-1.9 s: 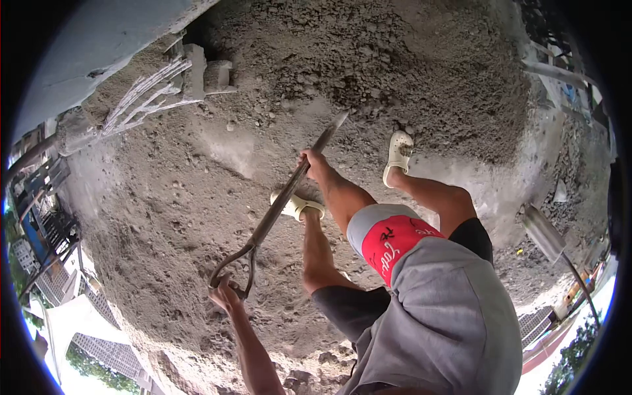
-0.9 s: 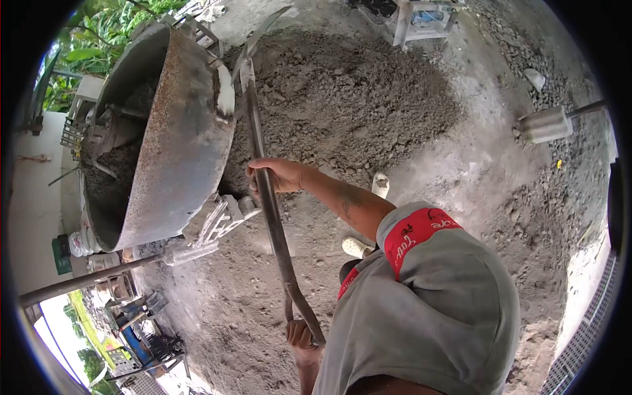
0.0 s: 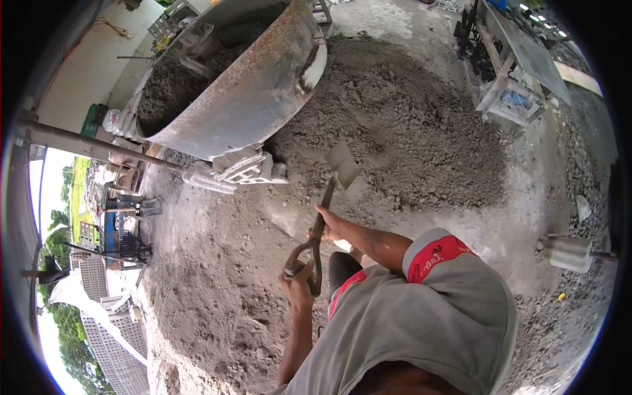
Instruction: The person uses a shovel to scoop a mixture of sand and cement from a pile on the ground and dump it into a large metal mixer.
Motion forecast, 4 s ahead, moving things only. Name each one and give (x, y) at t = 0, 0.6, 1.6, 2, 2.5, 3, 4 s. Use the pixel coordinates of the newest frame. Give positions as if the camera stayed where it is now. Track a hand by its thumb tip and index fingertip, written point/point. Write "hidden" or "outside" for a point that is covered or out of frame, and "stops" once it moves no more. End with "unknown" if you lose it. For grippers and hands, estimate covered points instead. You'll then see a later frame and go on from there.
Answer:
metal shovel with D-handle: (324, 207) (271, 120) (315, 156) (283, 166) (281, 165) (305, 178) (285, 167)
left hand: (309, 260)/(306, 265) (263, 148)/(267, 149) (322, 201)/(324, 201) (264, 206)/(265, 206) (235, 210)/(233, 211) (260, 243)/(257, 245) (244, 235)/(245, 245)
right hand: (318, 207)/(316, 220) (259, 147)/(269, 149) (326, 206)/(327, 203) (299, 205)/(299, 193) (290, 156)/(292, 163) (306, 171)/(308, 172) (287, 174)/(289, 180)

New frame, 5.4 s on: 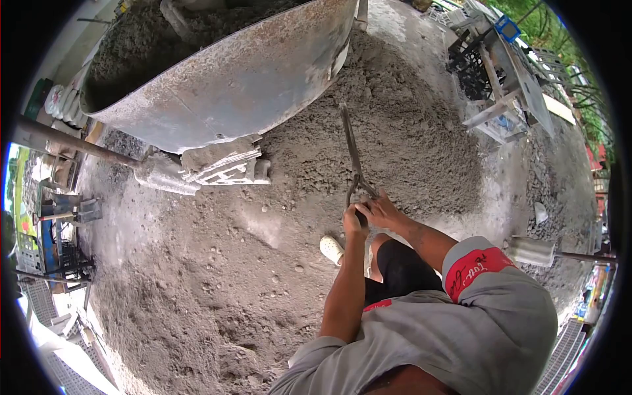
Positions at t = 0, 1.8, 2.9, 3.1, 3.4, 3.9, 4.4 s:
metal shovel with D-handle: (352, 146) (319, 241) (394, 127) (403, 149) (334, 235) (303, 179) (353, 161)
left hand: (352, 206)/(360, 202) (334, 381)/(333, 380) (352, 219)/(350, 219) (343, 271)/(338, 267) (330, 357)/(330, 357) (278, 258)/(282, 259) (319, 273)/(317, 278)
right hand: (361, 208)/(355, 202) (308, 244)/(313, 246) (396, 115)/(400, 121) (407, 118)/(411, 126) (324, 231)/(328, 234) (298, 166)/(301, 167) (353, 145)/(358, 148)

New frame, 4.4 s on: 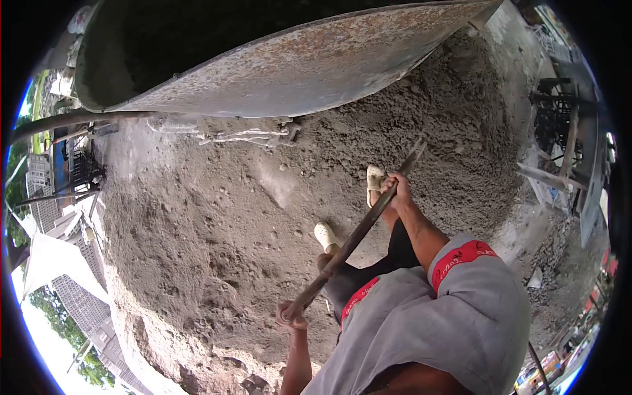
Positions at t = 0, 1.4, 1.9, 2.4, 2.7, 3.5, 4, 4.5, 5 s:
metal shovel with D-handle: (380, 204) (317, 199) (370, 233) (283, 240) (307, 195) (309, 250) (284, 211) (302, 235) (303, 251)
left hand: (299, 305)/(296, 308) (264, 276)/(261, 278) (301, 306)/(296, 304) (250, 325)/(252, 322) (278, 271)/(277, 271) (272, 327)/(269, 327) (250, 275)/(250, 276) (261, 310)/(258, 312) (261, 334)/(261, 336)
right hand: (391, 172)/(395, 179) (327, 163)/(331, 167) (408, 181)/(408, 191) (281, 236)/(283, 238) (310, 168)/(312, 171) (323, 219)/(327, 224) (291, 192)/(293, 194) (320, 196)/(326, 201) (307, 229)/(311, 235)

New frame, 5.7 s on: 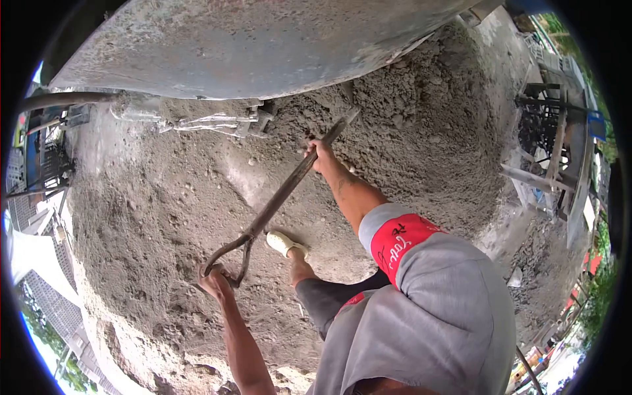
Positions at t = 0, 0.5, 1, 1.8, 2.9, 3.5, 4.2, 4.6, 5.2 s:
metal shovel with D-handle: (301, 171) (444, 214) (382, 342) (354, 322) (336, 384) (269, 375) (299, 368) (380, 394) (399, 302)
left hand: (221, 267)/(219, 264) (303, 349)/(297, 354) outside (333, 345)/(326, 344) (328, 389)/(326, 387) (266, 375)/(264, 376) (291, 370)/(288, 374) outside (332, 342)/(336, 349)
right hand: (313, 140)/(314, 143) (453, 158)/(453, 172) (411, 310)/(394, 310) (395, 332)/(395, 330) (405, 300)/(409, 293) (380, 305)/(385, 297) (379, 281)/(382, 275) (344, 279)/(330, 286) (337, 345)/(341, 305)

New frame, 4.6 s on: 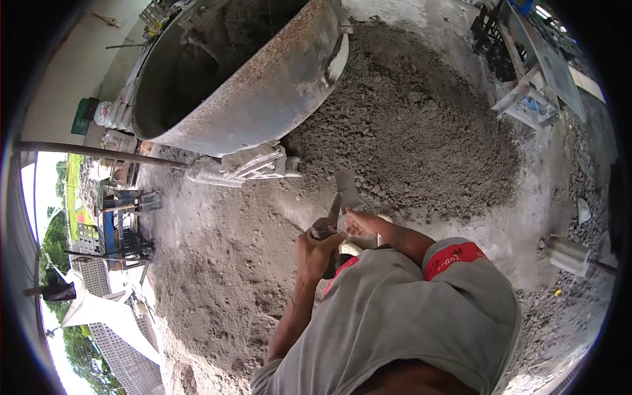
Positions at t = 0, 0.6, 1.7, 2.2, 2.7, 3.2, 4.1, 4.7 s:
metal shovel with D-handle: (335, 209) (320, 149) (338, 161) (331, 182) (363, 165) (369, 197) (340, 118) (342, 102)
left hand: (340, 236)/(336, 237) (304, 193)/(307, 197) (346, 217)/(348, 215) (305, 250)/(305, 253) (311, 258)/(306, 258) (310, 299)/(305, 300) (316, 151)/(330, 151) (332, 124)/(338, 120)
right hand: (347, 208)/(345, 224) (302, 186)/(311, 180) (347, 217)/(347, 210) (331, 173)/(334, 176) (363, 151)/(368, 157) (359, 187)/(362, 193) (327, 154)/(337, 153) (338, 127)/(341, 123)

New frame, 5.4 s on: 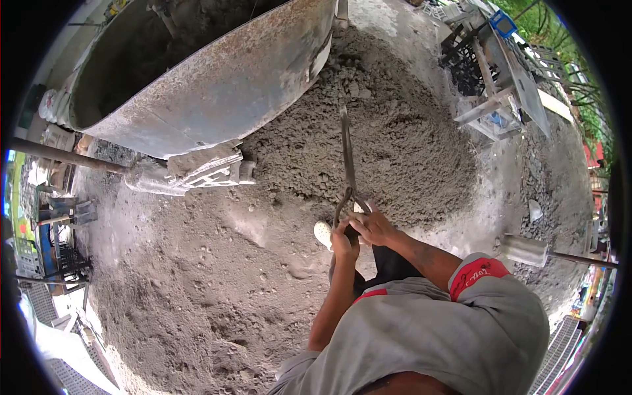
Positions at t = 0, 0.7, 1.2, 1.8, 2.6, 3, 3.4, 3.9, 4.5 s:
metal shovel with D-handle: (348, 153) (354, 181) (498, 184) (465, 293) (430, 252) (382, 160) (331, 114) (327, 154) (342, 194)
left hand: (343, 222)/(347, 219) (346, 271)/(346, 279) (529, 289)/(515, 281) (464, 328)/(462, 331) (453, 347)/(451, 351) (372, 206)/(382, 207) (309, 139)/(318, 142) (323, 201)/(329, 196) (351, 263)/(353, 259)
right hand: (354, 219)/(351, 212) (334, 171)/(338, 175) (462, 145)/(465, 154) (468, 279)/(460, 269) (391, 238)/(386, 245) (370, 201)/(371, 195) (323, 150)/(314, 139) (334, 204)/(334, 200) (365, 242)/(358, 236)

